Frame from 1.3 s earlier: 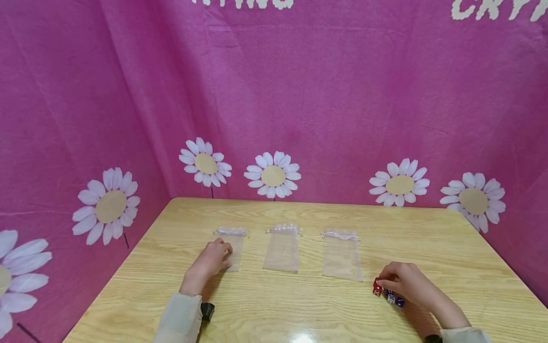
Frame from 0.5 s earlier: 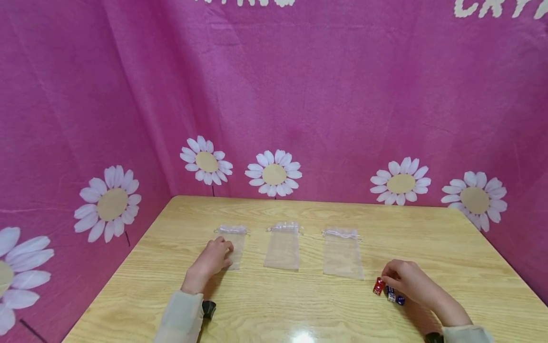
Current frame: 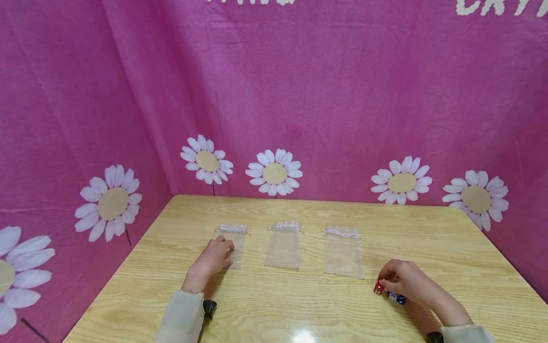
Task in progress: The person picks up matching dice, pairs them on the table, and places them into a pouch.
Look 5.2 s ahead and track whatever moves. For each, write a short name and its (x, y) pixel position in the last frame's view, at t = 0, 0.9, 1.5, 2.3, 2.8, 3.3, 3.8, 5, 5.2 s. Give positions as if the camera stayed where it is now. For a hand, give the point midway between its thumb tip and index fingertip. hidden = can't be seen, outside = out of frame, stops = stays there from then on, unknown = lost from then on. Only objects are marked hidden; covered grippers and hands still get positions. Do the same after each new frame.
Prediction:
red die: (381, 281) (381, 273) (382, 260) (344, 267) (325, 269) (311, 278) (300, 299) (299, 308) (299, 308)
right hand: (377, 278) (377, 269) (381, 257) (344, 263) (326, 265) (311, 274) (300, 296) (320, 284) (332, 280)

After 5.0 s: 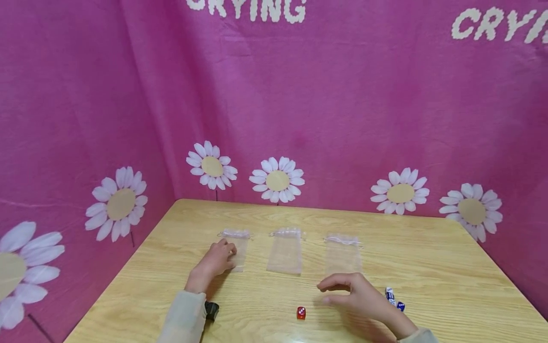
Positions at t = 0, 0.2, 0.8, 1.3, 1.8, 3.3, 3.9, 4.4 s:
red die: (377, 296) (377, 296) (377, 296) (377, 296) (377, 296) (374, 286) (339, 285) (324, 295)
right hand: (322, 288) (334, 285) (372, 279) (374, 287) (373, 291) (372, 280) (338, 280) (323, 291)

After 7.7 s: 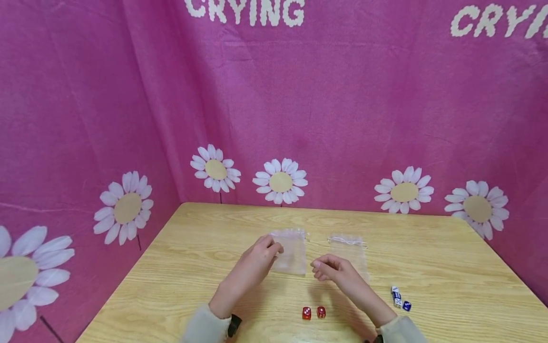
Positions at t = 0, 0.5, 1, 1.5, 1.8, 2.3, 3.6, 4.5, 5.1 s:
red die: (321, 312) (321, 312) (321, 312) (321, 312) (321, 312) (321, 312) (321, 312) (320, 310) (320, 300)
sheer drawstring pouch: (283, 253) (296, 256) (297, 259) (283, 265) (283, 268) (284, 280) (291, 285) stops
left hand: (282, 251) (293, 258) (293, 264) (277, 243) (272, 243) (274, 263) (278, 279) stops
right hand: (314, 259) (307, 250) (304, 251) (298, 254) (296, 261) (297, 274) (314, 274) (319, 304) (319, 298)

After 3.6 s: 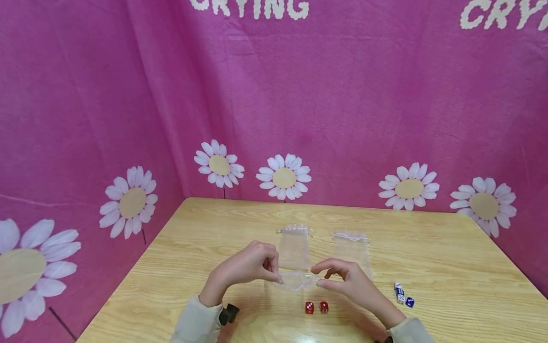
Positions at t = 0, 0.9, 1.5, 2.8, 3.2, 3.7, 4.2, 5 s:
red die: (324, 307) (322, 306) (323, 296) (303, 276) (294, 288) (283, 279) stops
right hand: (317, 270) (321, 300) (322, 293) (304, 273) (304, 275) (311, 275) (314, 284) (308, 303)

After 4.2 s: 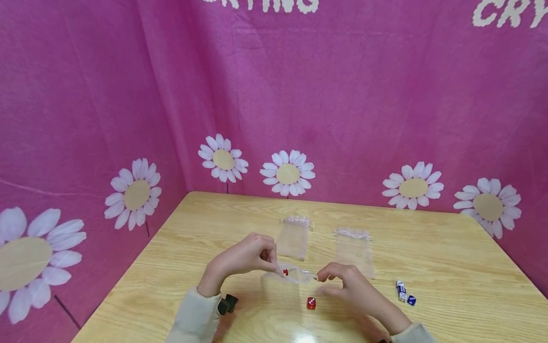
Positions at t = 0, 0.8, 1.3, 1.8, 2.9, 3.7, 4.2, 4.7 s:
red die: (311, 303) (310, 302) (333, 279) (318, 276) (289, 276) (296, 279) (297, 283) (297, 288)
red die: (285, 272) (284, 273) (285, 273) (287, 274) (283, 278) (289, 281) (289, 283) (290, 286)
left hand: (279, 266) (280, 267) (281, 268) (284, 270) (288, 269) (287, 268) (274, 268) (254, 254)
right hand: (318, 280) (311, 299) (332, 275) (319, 273) (320, 270) (323, 276) (322, 275) (331, 266)

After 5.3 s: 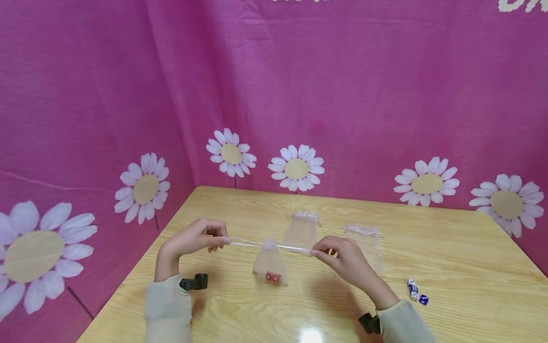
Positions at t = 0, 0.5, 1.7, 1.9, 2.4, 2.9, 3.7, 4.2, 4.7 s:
red die: (277, 278) (259, 265) (260, 263) (260, 263) (260, 263) hidden hidden hidden hidden
red die: (270, 276) (253, 265) stops
sheer drawstring pouch: (271, 264) (252, 249) (257, 243) stops
blue die: (424, 299) (424, 299) (424, 299) (424, 299) (424, 299) (424, 299) (427, 298) (427, 295) (427, 283)
left hand: (233, 241) (219, 228) (234, 213) (249, 216) (293, 223) (305, 237) (304, 245) stops
right hand: (313, 250) (290, 230) (287, 231) (295, 234) (337, 240) (402, 251) (420, 292) (422, 292) (423, 279)

